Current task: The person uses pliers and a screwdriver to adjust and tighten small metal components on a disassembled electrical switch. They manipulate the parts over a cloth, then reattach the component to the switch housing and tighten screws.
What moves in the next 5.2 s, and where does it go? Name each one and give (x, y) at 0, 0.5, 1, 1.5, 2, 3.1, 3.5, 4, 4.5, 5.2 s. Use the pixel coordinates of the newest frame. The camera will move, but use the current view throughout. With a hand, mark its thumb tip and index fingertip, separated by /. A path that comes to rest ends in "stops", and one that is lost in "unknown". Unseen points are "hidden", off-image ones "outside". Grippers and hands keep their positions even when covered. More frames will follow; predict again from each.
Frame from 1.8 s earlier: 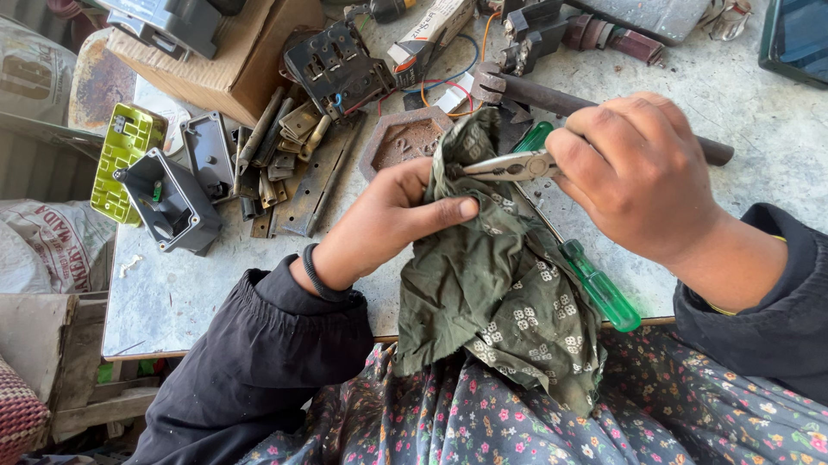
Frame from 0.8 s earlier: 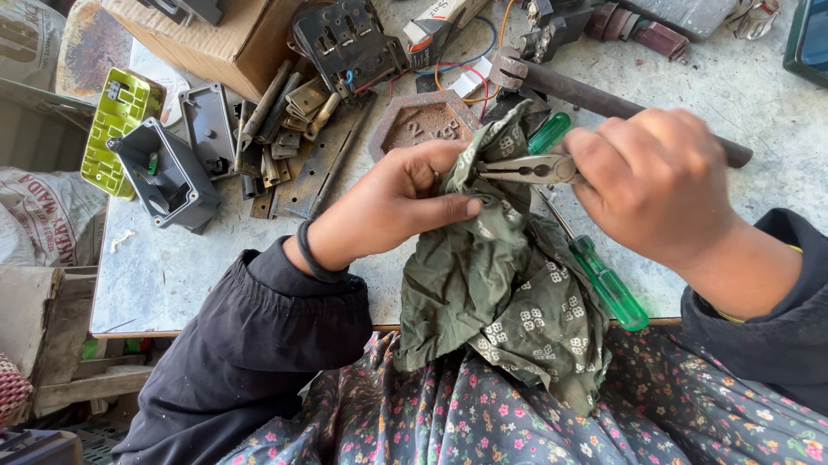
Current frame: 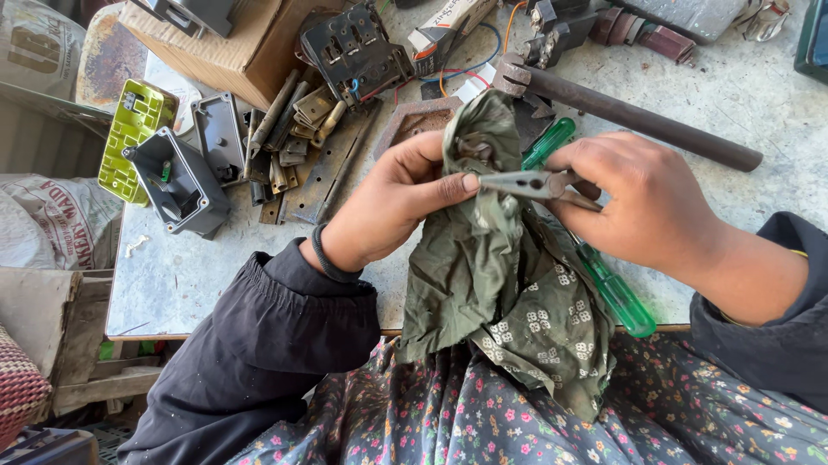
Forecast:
needle-nose pliers: (546, 185) (543, 193) (544, 191) (545, 185) (532, 175) (534, 192) (538, 195) (546, 183) (567, 150) (546, 153)
green patterned cloth: (502, 269) (500, 267) (489, 270) (482, 271) (481, 269) (485, 275) (487, 276) (490, 277) (479, 267) (491, 281)
small metal switch component: (476, 158) (483, 144) (484, 152) (482, 156) (470, 150) (488, 176) (494, 182) (501, 163) (462, 143) (512, 185)
left hand: (472, 182)/(492, 158) (473, 171)/(495, 141) (468, 173)/(482, 137) (469, 178)/(475, 143) (450, 158)/(464, 123) (466, 181)/(481, 151) (476, 187)/(489, 164) (472, 195)/(493, 148) (448, 162)/(473, 123) (481, 190)/(499, 178)
right hand: (555, 197)/(556, 165) (563, 203)/(557, 167) (558, 195)/(553, 168) (547, 198)/(556, 162) (570, 194)/(558, 160) (546, 202)/(552, 158) (560, 210)/(557, 168) (558, 205)/(560, 159) (575, 173)/(581, 143) (537, 215)/(540, 141)

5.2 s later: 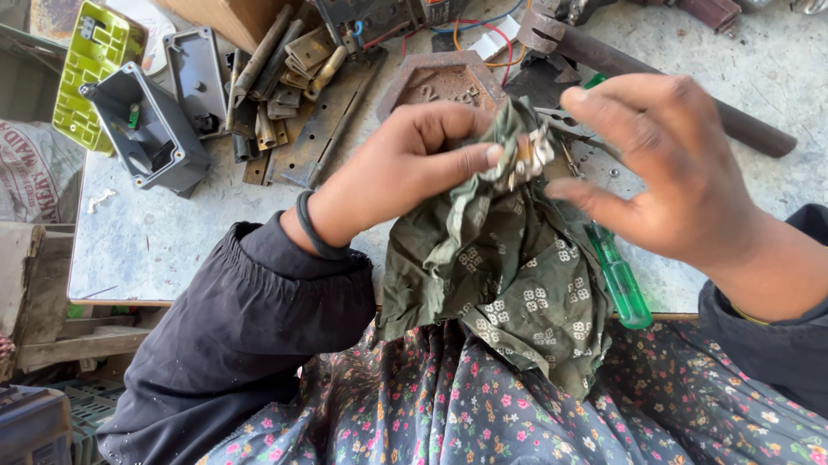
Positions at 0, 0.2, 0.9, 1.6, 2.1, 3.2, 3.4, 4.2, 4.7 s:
small metal switch component: (530, 155) (539, 182) (566, 145) (548, 160) (546, 156) (545, 163) (539, 176) (545, 157) (540, 170)
left hand: (496, 159)/(515, 146) (505, 179)/(519, 158) (484, 138)/(495, 109) (515, 191)/(515, 136) (517, 183)/(509, 134) (515, 191)/(509, 138) (517, 190)/(502, 146) (508, 183)/(520, 145) (514, 184)/(503, 160)
right hand: (555, 190)/(572, 104) (546, 199)/(540, 148) (565, 176)/(591, 125) (551, 185)/(573, 139) (554, 182)/(569, 137) (559, 174)/(572, 144) (552, 183)/(556, 156) (546, 176)/(571, 136) (538, 196)/(546, 155)

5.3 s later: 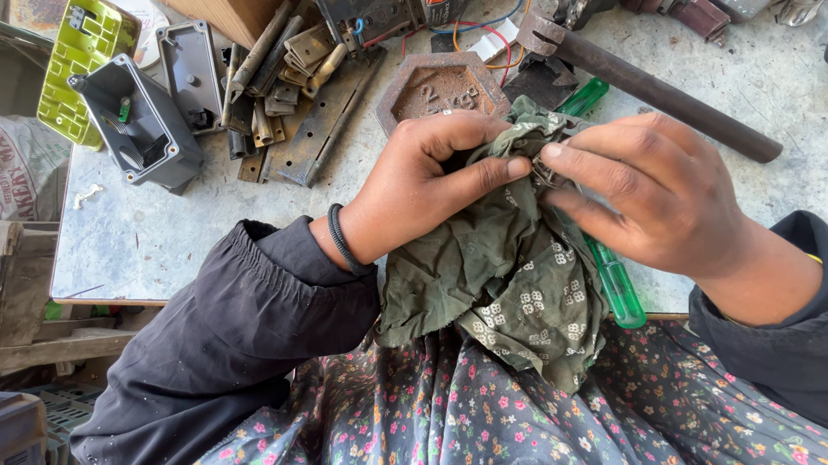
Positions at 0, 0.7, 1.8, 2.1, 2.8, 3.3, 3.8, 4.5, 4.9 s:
green patterned cloth: (497, 265) (501, 270) (510, 265) (513, 264) (515, 255) (514, 252) (512, 254) (518, 256) (521, 266)
small metal switch component: (543, 169) (555, 183) (546, 183) (550, 181) (556, 171) (557, 165) (545, 184) (551, 174) (559, 183)
left hand: (519, 175)/(520, 145) (525, 194)/(518, 156) (529, 198)/(525, 166) (532, 197)/(520, 172) (522, 190)/(507, 165) (526, 200)/(510, 158) (514, 188)/(515, 132) (521, 185)/(539, 122) (531, 210)/(558, 145)
right hand: (551, 194)/(553, 151) (552, 196)/(581, 175) (551, 193)/(562, 166) (542, 197)/(563, 167) (556, 199)/(582, 154) (570, 184)/(578, 172) (560, 209)/(575, 168) (562, 203)/(575, 161) (567, 176)/(568, 152)

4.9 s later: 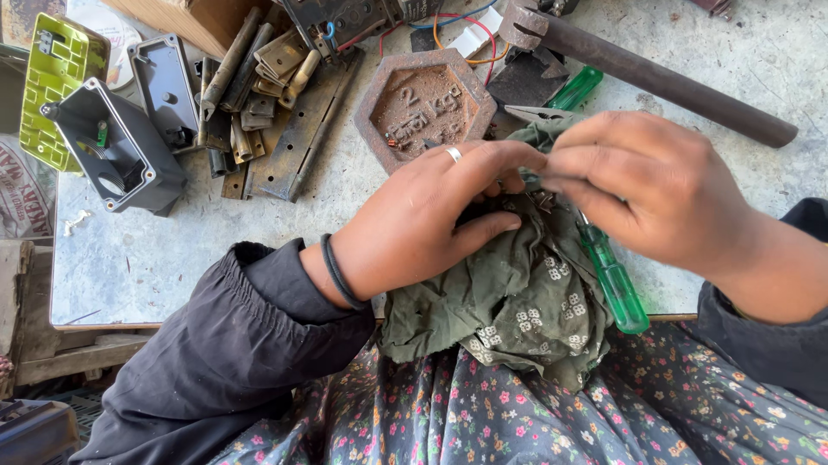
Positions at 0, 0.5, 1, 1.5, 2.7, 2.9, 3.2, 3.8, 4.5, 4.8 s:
green patterned cloth: (505, 284) (513, 288) (521, 290) (528, 278) (537, 271) (549, 273) (541, 259) (521, 267) (523, 278) (530, 280)
small metal switch component: (543, 194) hidden hidden hidden hidden hidden hidden (523, 213) (518, 240) (528, 236)
large green-handled screwdriver: (595, 245) (595, 245) (606, 236) outside (682, 61) stops
green screwdriver with yellow collar: (573, 92) (573, 92) (573, 92) (573, 92) (660, 68) outside outside (793, 141) (814, 196) (824, 225)
left hand: (515, 224)/(540, 155) (498, 237)/(573, 196) (505, 230)/(535, 199) (501, 217)/(544, 190) (493, 247)/(521, 226) (491, 245)/(521, 229) (479, 228)/(542, 199) (521, 233)/(540, 199) (488, 241)/(531, 217) (501, 241)/(531, 209)
right hand: (552, 184)/(552, 161) (639, 239)/(580, 220) (605, 240)/(566, 201) (736, 19)/outside (681, 77)/(683, 59) outside/(820, 62) outside/(818, 69) (727, 155)/(700, 136) (757, 169)/(719, 144) (778, 253)/(749, 224)

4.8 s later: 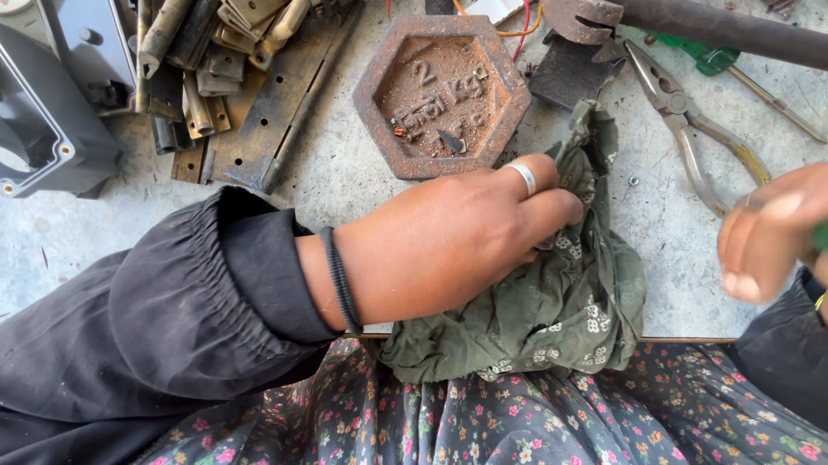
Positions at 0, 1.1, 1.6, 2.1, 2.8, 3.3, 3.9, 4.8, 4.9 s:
green patterned cloth: (550, 294) (563, 300) (550, 300) (609, 307) (572, 284) (569, 277) (564, 272) stops
small metal switch component: (554, 243) (552, 256) (569, 224) (633, 211) (608, 204) (589, 216) (583, 229) (578, 227) (577, 225)
green screwdriver with yellow collar: (818, 236) (757, 211) (763, 172) (675, 176) (673, 211) (744, 138) (772, 130) (763, 130) (760, 130)
left hand: (519, 245)/(561, 211) (532, 277)/(575, 230) (567, 251)/(575, 205) (607, 240)/(643, 191) (588, 202)/(626, 171) (561, 240)/(613, 208) (549, 225)/(610, 225) (522, 230)/(614, 217) (530, 226)/(610, 210)
right hand: (774, 263)/(756, 232) (738, 230)/(710, 192) (704, 200)/(699, 170) (639, 197)/(631, 161) (633, 239)/(623, 217) (697, 173)/(694, 153) (737, 156)/(726, 136) (726, 155)/(721, 131) (723, 153)/(716, 134)

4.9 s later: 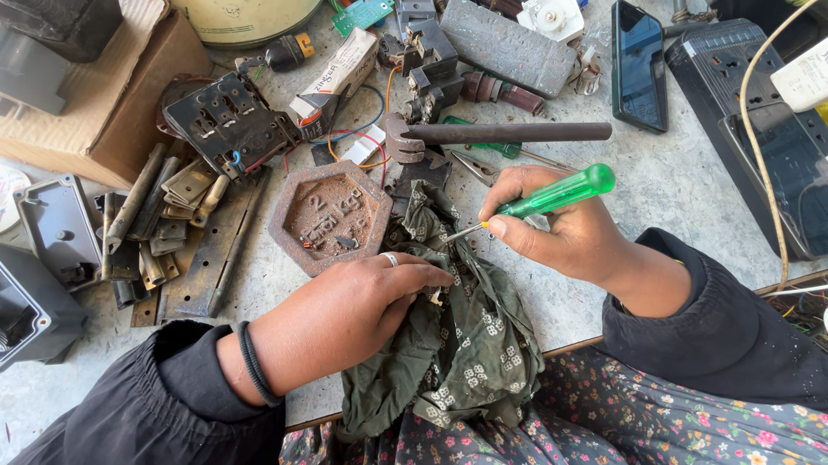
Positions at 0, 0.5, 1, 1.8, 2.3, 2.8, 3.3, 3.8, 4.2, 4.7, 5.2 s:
left hand: (406, 307)/(450, 280) (424, 299)/(448, 268) (430, 305)/(446, 268) (424, 313)/(446, 259) (423, 311)/(444, 255) stops

